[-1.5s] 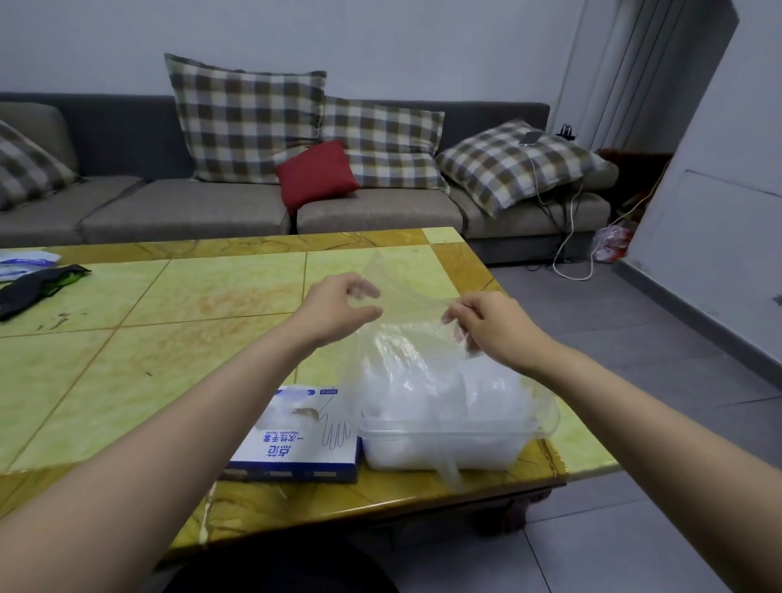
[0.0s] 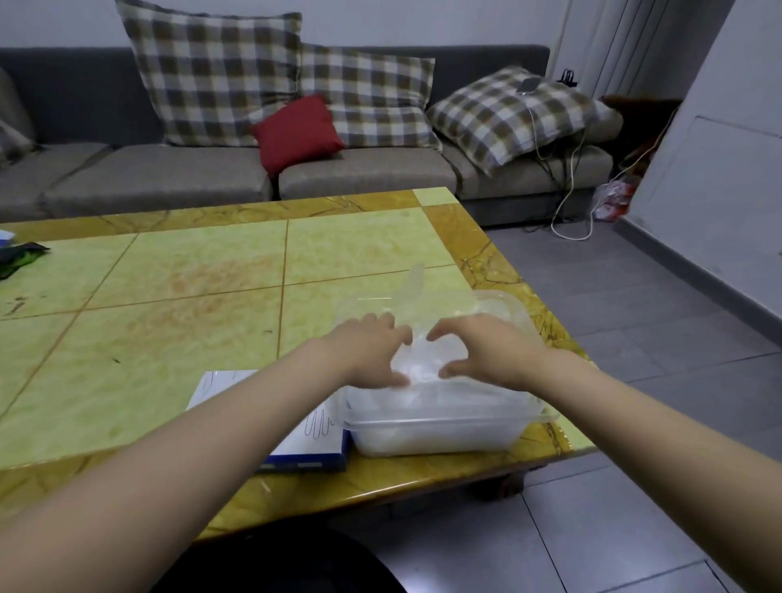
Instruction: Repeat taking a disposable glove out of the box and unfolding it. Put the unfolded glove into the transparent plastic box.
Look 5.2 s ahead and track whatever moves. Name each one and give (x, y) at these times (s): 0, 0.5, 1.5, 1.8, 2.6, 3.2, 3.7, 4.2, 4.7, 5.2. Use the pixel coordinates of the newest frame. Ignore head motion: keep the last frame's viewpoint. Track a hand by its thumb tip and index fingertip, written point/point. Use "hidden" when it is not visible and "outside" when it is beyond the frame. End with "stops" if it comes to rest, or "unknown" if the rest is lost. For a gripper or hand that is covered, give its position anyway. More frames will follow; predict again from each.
clear disposable plastic glove: (418, 348) (424, 383) hidden hidden hidden hidden hidden hidden hidden hidden
clear disposable plastic glove: hidden hidden hidden (264, 408) (279, 333) (327, 277) (356, 283) (390, 303) (407, 307) (425, 312)
left hand: (410, 374)/(413, 335) (380, 407)/(406, 363) (256, 424)/(259, 382) (258, 424)/(263, 389) (255, 400)/(259, 376) (308, 260)/(314, 267) (301, 264)/(307, 274) (364, 271)/(355, 271) (380, 270)/(383, 266) (360, 328)/(375, 333)
right hand: (438, 361)/(424, 330) (472, 401)/(435, 366) (260, 412)/(252, 358) (276, 402)/(278, 388) (331, 286)/(319, 273) (349, 279)/(390, 229) (396, 267)/(395, 278) (426, 278)/(427, 278) (449, 276)/(434, 271) (466, 339)/(437, 343)

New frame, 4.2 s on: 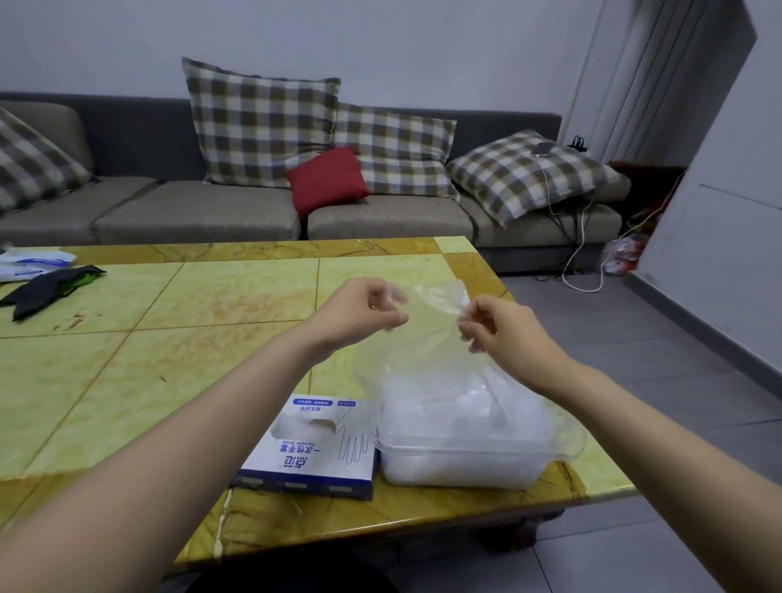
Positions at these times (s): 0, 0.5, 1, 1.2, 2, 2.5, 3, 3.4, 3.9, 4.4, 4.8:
clear disposable plastic glove: (428, 342) (442, 347) (455, 352) (456, 365) (449, 415) hidden hidden hidden hidden hidden hidden
clear disposable plastic glove: hidden hidden hidden hidden hidden hidden hidden (302, 420) (332, 371) (379, 350) (410, 348)
left hand: (407, 314)/(400, 313) (420, 313)/(424, 310) (397, 363)/(409, 368) (387, 372)/(410, 382) (409, 437)/(435, 398) (411, 340)/(424, 318) (297, 421)/(300, 418) (304, 393)/(300, 404) (318, 452)/(314, 402) (368, 349)/(361, 334) (349, 353)/(355, 351)
right hand: (459, 323)/(461, 323) (479, 322)/(466, 317) (491, 379)/(465, 381) (470, 420)/(448, 399) (492, 436)/(457, 402) (438, 350)/(420, 344) (318, 426)/(306, 400) (316, 422)/(318, 416) (372, 350)/(364, 339) (412, 311)/(414, 321) (455, 317)/(452, 327)

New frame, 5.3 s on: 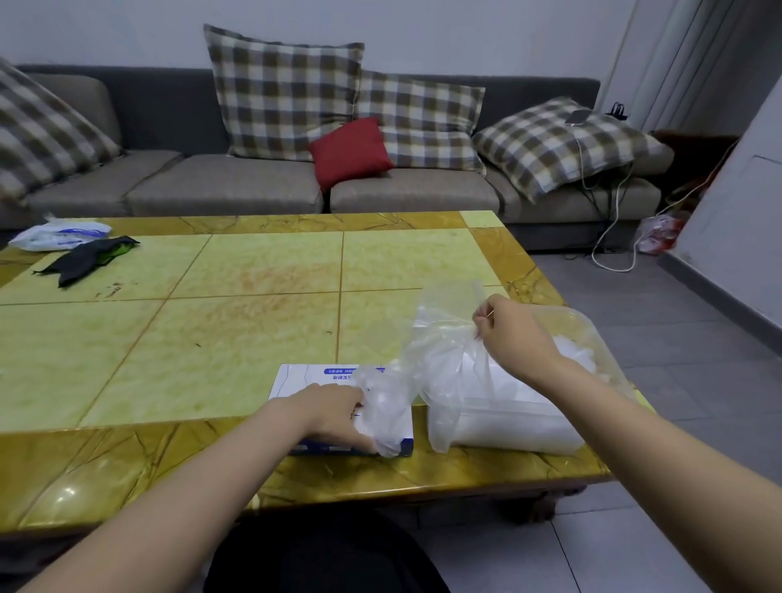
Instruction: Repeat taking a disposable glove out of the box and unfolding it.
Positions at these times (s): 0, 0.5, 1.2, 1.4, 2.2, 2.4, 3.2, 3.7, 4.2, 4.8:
clear disposable plastic glove: (446, 352) (447, 351) (456, 326) (479, 323) (494, 290) (499, 292) (499, 347) (504, 349) (494, 385) hidden
left hand: (383, 445)/(361, 420) (354, 372)/(362, 359) (435, 275)/(433, 283) (438, 275)/(428, 286) (461, 302)/(454, 300) (459, 288)/(449, 317) (463, 338)/(462, 342) (481, 320)/(484, 321) (449, 400)/(478, 371) (375, 316)/(386, 304)
right hand: (484, 314)/(478, 323) (478, 308)/(475, 318) (468, 317)/(471, 292) (506, 279)/(509, 292) (522, 309)/(524, 293) (539, 298)/(546, 293) (553, 356)/(526, 353) (519, 334)/(513, 325) (529, 408)/(503, 369) (438, 309)/(420, 301)

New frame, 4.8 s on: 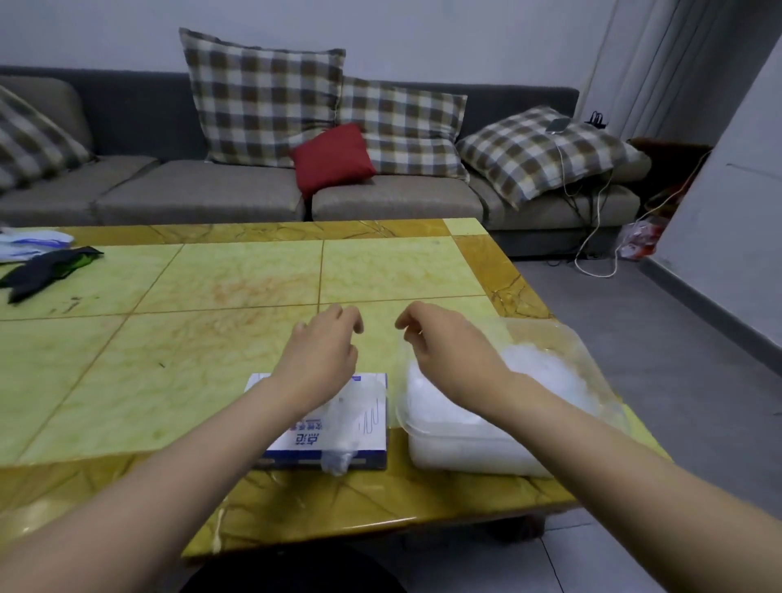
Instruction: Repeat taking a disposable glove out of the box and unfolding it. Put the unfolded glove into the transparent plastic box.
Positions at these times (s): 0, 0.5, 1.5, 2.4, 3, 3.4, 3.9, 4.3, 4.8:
clear disposable plastic glove: (343, 430) (324, 421) (380, 324) (431, 313) (459, 367) (521, 288) (497, 357) (492, 389) (489, 402)
left hand: (349, 333)/(362, 320) (323, 436)/(328, 393) (360, 311)/(361, 323) (351, 341)/(357, 320) (425, 285)/(427, 290) (456, 268)/(459, 271) (469, 357)/(446, 366) (457, 406)/(478, 366) (435, 419)/(470, 387)
right hand: (417, 326)/(398, 317) (355, 426)/(347, 396) (442, 320)/(439, 326) (467, 281)/(479, 264) (488, 331)/(483, 318) (585, 276)/(557, 270) (560, 390)/(514, 380) (528, 405)/(493, 360) (525, 425)/(493, 381)

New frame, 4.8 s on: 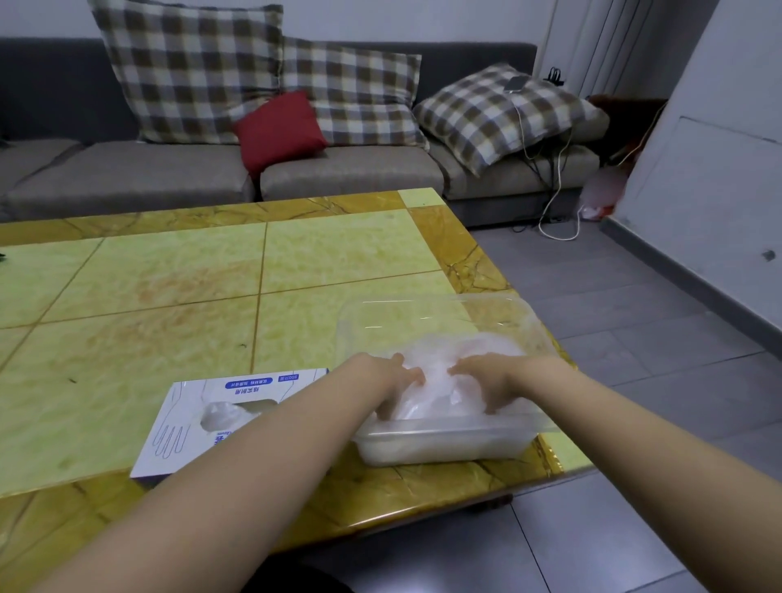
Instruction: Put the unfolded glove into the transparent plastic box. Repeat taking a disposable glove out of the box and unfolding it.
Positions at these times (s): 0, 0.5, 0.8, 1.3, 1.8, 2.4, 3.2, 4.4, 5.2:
clear disposable plastic glove: hidden hidden hidden (250, 410) (262, 354) (302, 301) (392, 326) (438, 256) (455, 361)
left hand: (383, 411)/(422, 372) (279, 344)/(291, 325) (231, 408)/(237, 397) (241, 389)/(236, 398) (251, 436)/(246, 395) (272, 288)/(272, 296) (363, 280)/(346, 203) (372, 258)/(360, 256) (436, 377)/(437, 334)
right hand: (478, 408)/(446, 363) (325, 359)/(294, 337) (263, 436)/(254, 408) (256, 405)/(269, 407) (299, 309)/(298, 315) (353, 334)/(341, 297) (426, 256)/(418, 271) (524, 257)/(505, 258) (464, 306)/(449, 296)

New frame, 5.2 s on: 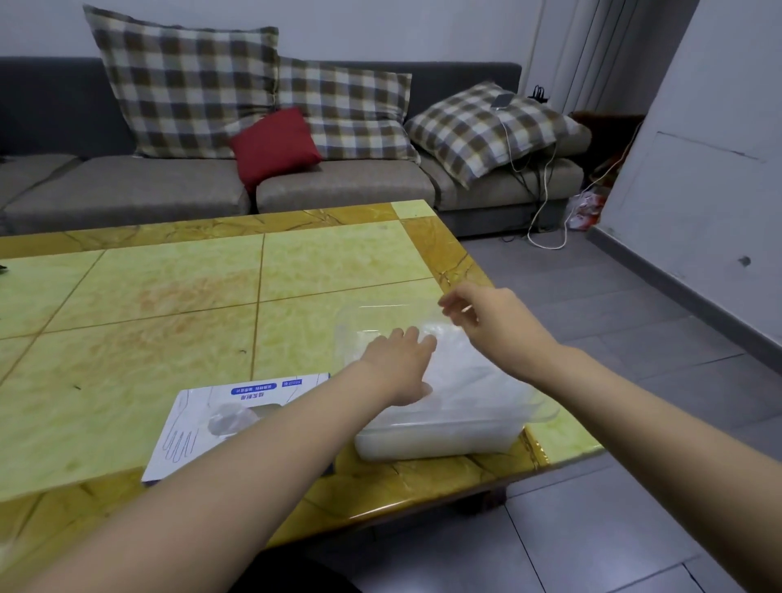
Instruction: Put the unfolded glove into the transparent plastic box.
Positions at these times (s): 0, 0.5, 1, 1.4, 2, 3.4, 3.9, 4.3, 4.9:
clear disposable plastic glove: (446, 361) (430, 388) hidden hidden hidden hidden hidden hidden hidden
clear disposable plastic glove: hidden hidden hidden hidden (247, 415) (362, 295) (387, 324) (444, 260) (421, 335)
left hand: (428, 376)/(429, 336) (381, 406)/(411, 364) (376, 318)/(388, 295) (240, 399)/(243, 376) (246, 416)/(236, 398) (315, 263)/(320, 267) (352, 259)/(358, 264) (378, 246)/(384, 246) (389, 359)/(399, 341)
right hand: (453, 308)/(439, 299) (472, 404)/(434, 372) (411, 317)/(396, 307) (264, 405)/(246, 380) (269, 400)/(267, 413) (416, 285)/(422, 280) (403, 295)/(426, 296) (496, 231)/(476, 222) (417, 386)/(400, 357)

